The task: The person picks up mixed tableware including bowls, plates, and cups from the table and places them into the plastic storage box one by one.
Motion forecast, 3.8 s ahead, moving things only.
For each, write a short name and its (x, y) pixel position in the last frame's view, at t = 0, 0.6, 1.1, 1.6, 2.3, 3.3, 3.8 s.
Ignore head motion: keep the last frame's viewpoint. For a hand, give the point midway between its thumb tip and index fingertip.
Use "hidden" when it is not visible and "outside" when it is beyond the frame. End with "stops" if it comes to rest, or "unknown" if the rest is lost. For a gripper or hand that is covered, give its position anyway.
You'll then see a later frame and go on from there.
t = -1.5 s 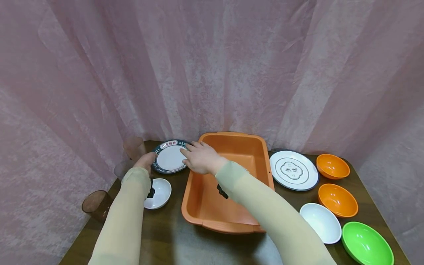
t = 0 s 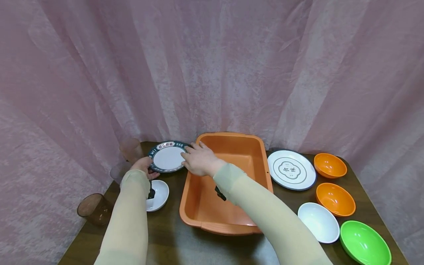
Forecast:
white plate with dark green lettered rim: (168, 157) (168, 156) (167, 154) (167, 155) (166, 153) (169, 150) (169, 146)
left hand: (152, 163) (155, 162) (151, 160) (152, 159) (153, 153) (154, 144) (150, 139)

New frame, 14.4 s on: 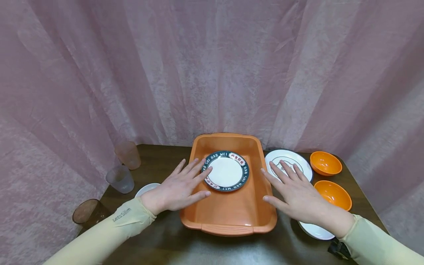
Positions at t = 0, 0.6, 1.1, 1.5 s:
left hand: (210, 179) (227, 181) (249, 185) (263, 188)
right hand: (260, 183) (277, 178) (293, 171) (303, 166)

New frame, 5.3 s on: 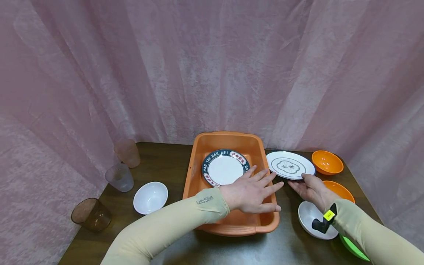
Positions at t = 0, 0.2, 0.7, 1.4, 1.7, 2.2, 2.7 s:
right hand: (299, 174) (300, 172) (302, 169) (304, 168) (305, 167) (304, 164) (308, 163)

